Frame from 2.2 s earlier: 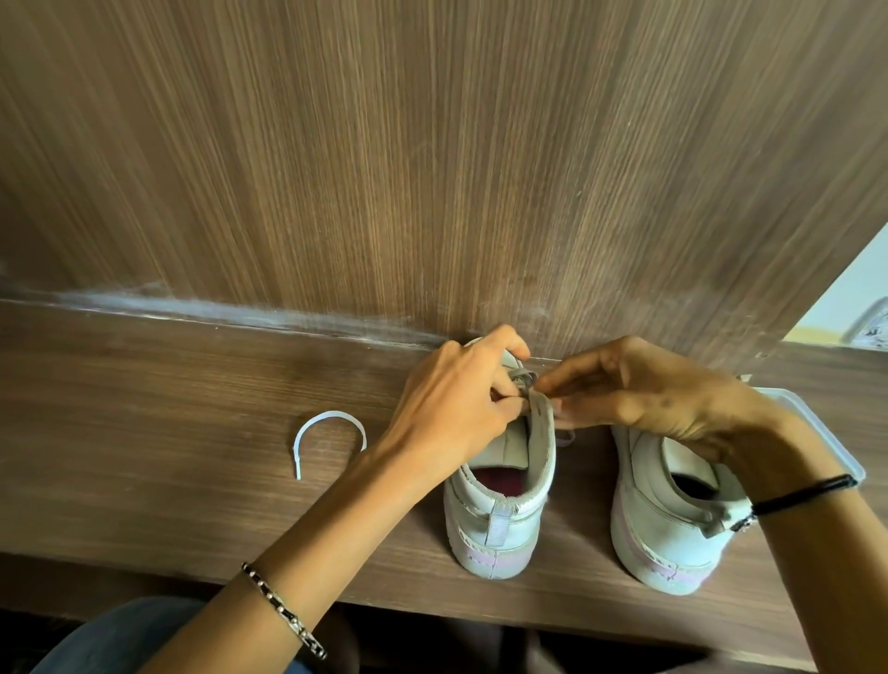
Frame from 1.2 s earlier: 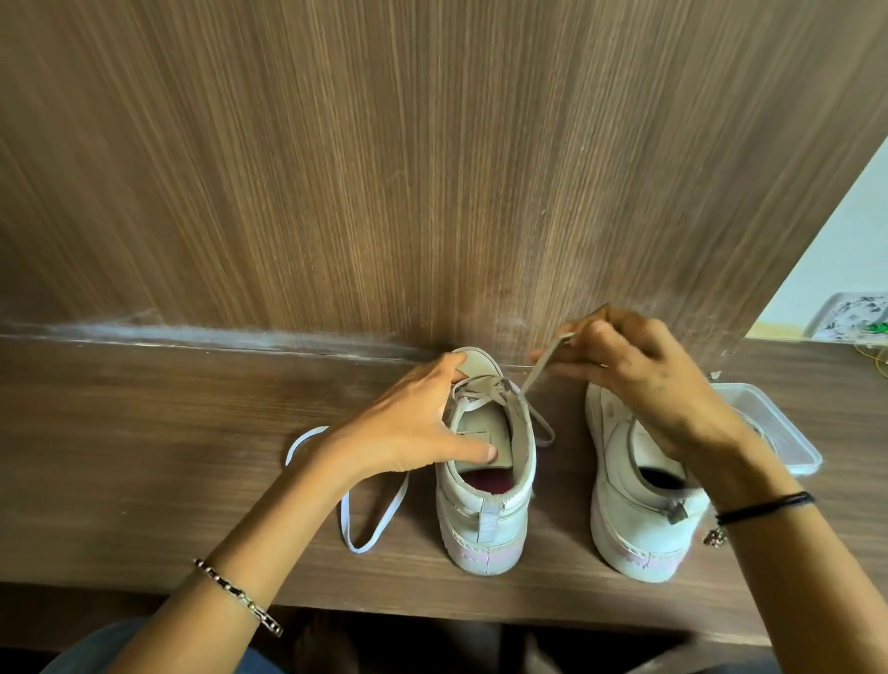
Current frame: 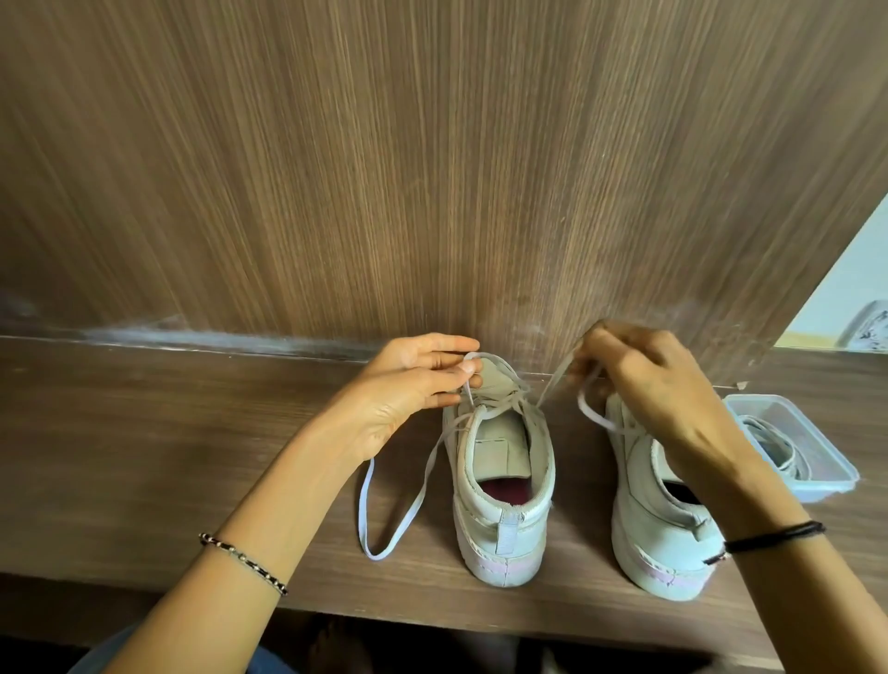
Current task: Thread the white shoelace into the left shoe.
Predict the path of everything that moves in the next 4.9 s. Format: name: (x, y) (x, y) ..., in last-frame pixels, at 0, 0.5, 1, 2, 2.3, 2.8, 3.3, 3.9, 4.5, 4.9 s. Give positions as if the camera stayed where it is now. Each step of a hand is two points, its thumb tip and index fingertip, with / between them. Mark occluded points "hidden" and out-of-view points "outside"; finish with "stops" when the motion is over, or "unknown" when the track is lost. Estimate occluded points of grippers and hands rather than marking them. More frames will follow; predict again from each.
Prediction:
white shoelace: (495, 402) (491, 403) (492, 401) (495, 401) (483, 403) (475, 402) (475, 408) stops
white sneaker with pink heel: (501, 472) (501, 472) (501, 472) (511, 473) (491, 474) (477, 476) stops
left hand: (470, 375)/(478, 350) (459, 358)/(467, 335) (449, 340)/(470, 335) (486, 362)/(500, 355) (471, 355)/(487, 350) (474, 360)/(493, 366) (462, 368)/(484, 376) (480, 424)/(493, 410) (479, 411)/(479, 405) (478, 420)/(478, 410)
right hand: (589, 343)/(573, 375) (598, 338)/(587, 359) (554, 387)/(566, 418) (559, 409)/(518, 398) (528, 410)/(508, 402) (517, 412)/(524, 421) (542, 388)/(562, 415) (518, 414)/(500, 407) (517, 413)/(506, 408) (524, 417)/(518, 421)

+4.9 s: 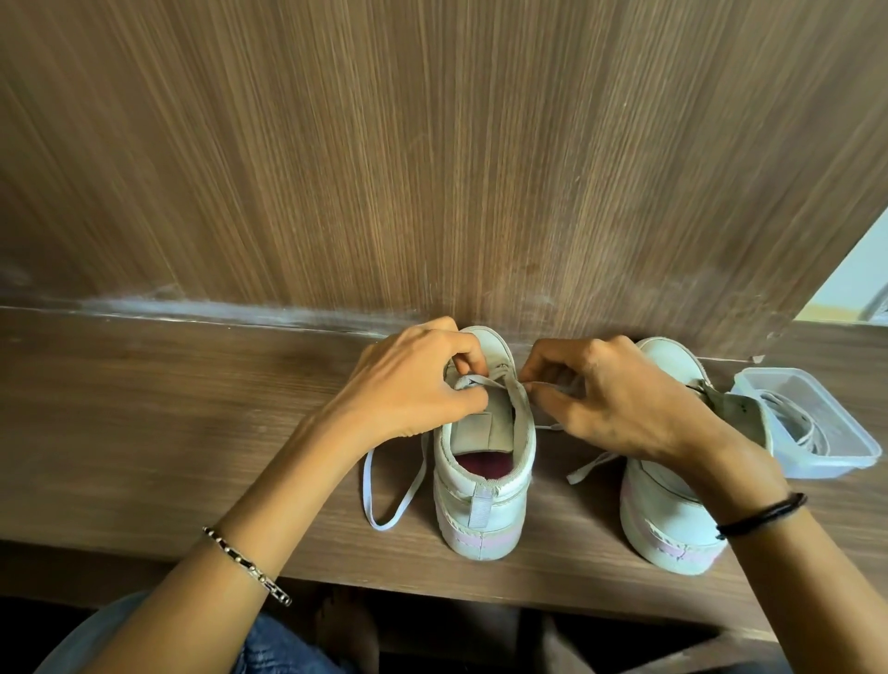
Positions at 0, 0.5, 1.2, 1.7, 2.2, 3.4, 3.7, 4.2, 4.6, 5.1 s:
white shoelace: (484, 381) (483, 378) (482, 378) (484, 378) (485, 378) (489, 384) (506, 384) (506, 380) (504, 387) (484, 385)
left hand: (484, 391)/(484, 382) (450, 380)/(466, 381) (457, 380)/(454, 393) (441, 388)/(454, 388) (452, 383)/(439, 380) (476, 361)/(471, 382) (495, 393)/(507, 385) (502, 395)/(488, 406) (507, 375)/(479, 406) (463, 354)/(467, 369)
right hand: (532, 389)/(526, 392) (532, 389)/(515, 389) (529, 394)/(519, 397) (533, 398)/(521, 401) (533, 399)/(528, 406) (538, 394)/(516, 390) (528, 392)/(513, 385) (523, 382)/(532, 403) (511, 376)/(517, 409) (527, 412)/(502, 379)

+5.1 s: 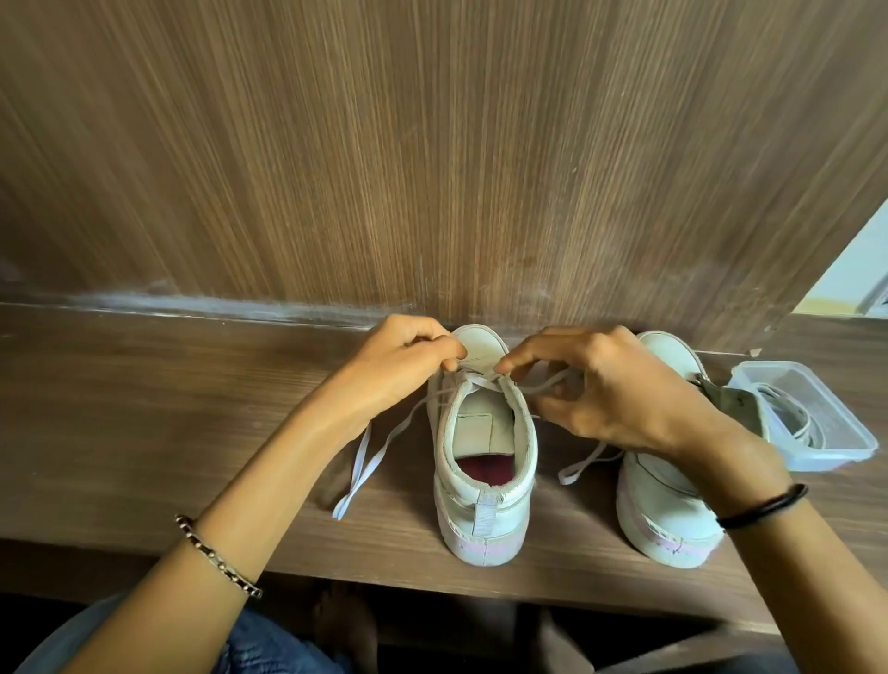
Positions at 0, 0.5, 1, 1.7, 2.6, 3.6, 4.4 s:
white shoelace: (480, 379) (488, 381) (482, 375) (487, 374) (488, 360) (481, 368) (532, 359)
left hand: (459, 349)/(463, 363) (484, 374)/(491, 383) (455, 389)/(460, 397) (467, 366)/(446, 390) (459, 248)/(440, 286) (447, 265)/(458, 302) (552, 270)/(569, 256)
right hand: (523, 407)/(498, 374) (517, 379)/(513, 373) (520, 371)/(511, 365) (524, 373)/(516, 365) (540, 303)/(533, 315) (569, 291)/(559, 283) (598, 267)/(580, 255)

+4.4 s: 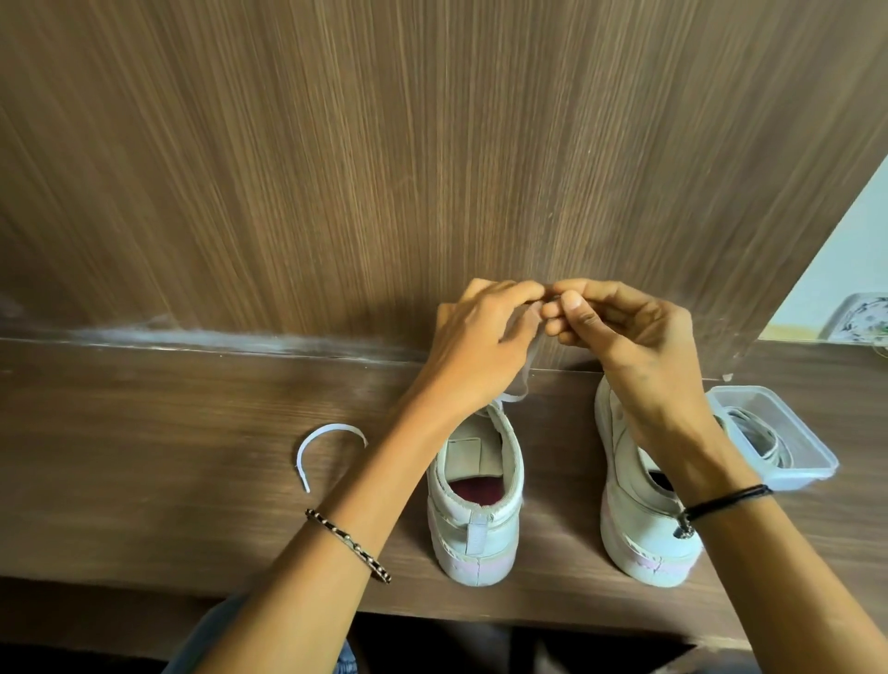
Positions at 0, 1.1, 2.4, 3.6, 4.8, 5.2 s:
white shoelace: (516, 388) (452, 400) (458, 410) (439, 404) (447, 408) (447, 410)
left hand: (532, 306)/(547, 293) (452, 426)/(447, 427) (430, 417)/(437, 423) (407, 317)/(400, 366) (413, 409)/(414, 421) (420, 415)/(414, 439)
right hand: (572, 303)/(556, 292) (466, 407)/(460, 405) (453, 430)/(452, 385) (474, 448)/(490, 385) (473, 431)/(482, 385) (472, 429)/(482, 397)

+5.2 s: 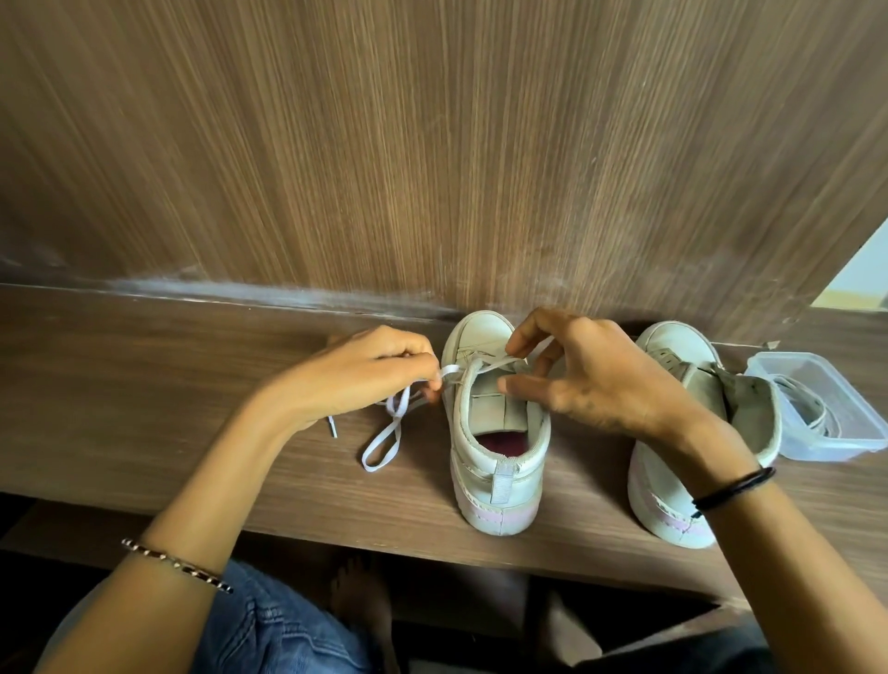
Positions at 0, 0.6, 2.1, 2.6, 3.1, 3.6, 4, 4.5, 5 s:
white shoelace: (476, 364) (475, 363) (470, 365) (471, 360) (485, 357) stops
left hand: (448, 367)/(441, 392) (470, 371)/(470, 385) (451, 366)/(427, 398) (443, 271)/(446, 273) (454, 262)/(466, 257) (489, 278)/(490, 281) (449, 270)/(492, 251) (495, 293)/(500, 301) (512, 357)/(515, 363)
right hand: (500, 384)/(511, 352) (483, 377)/(486, 367) (510, 380)/(529, 367) (498, 361)/(521, 347) (552, 276)/(557, 265) (484, 310)/(476, 277) (520, 295)/(515, 303) (523, 318)/(540, 341) (537, 376)/(533, 380)

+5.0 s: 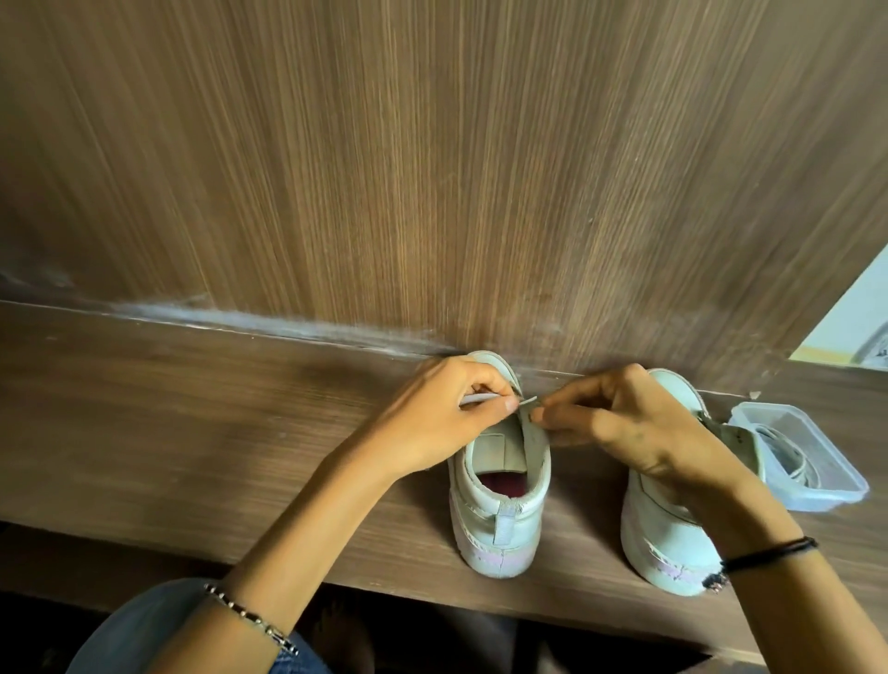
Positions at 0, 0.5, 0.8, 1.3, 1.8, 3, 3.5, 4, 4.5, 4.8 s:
white shoelace: (493, 397) (497, 413) (499, 414) (503, 419) (502, 415) (510, 397) (504, 408) (495, 394) (495, 407) (497, 407)
left hand: (512, 399)/(515, 404) (515, 422)/(511, 427) (517, 422)/(508, 430) (527, 417)/(511, 421) (528, 409)/(515, 416) (487, 421)/(480, 406) (488, 421)/(479, 392) (470, 379)/(475, 385) (462, 395)/(457, 417) (464, 406)/(456, 421)
right hand: (536, 419)/(532, 422) (548, 420)/(536, 420) (548, 420)/(537, 422) (546, 421)/(537, 421) (545, 418)/(538, 422) (614, 304)/(611, 348) (563, 356)/(561, 363) (535, 395)/(549, 423) (566, 402)/(575, 427) (540, 413)/(539, 424)

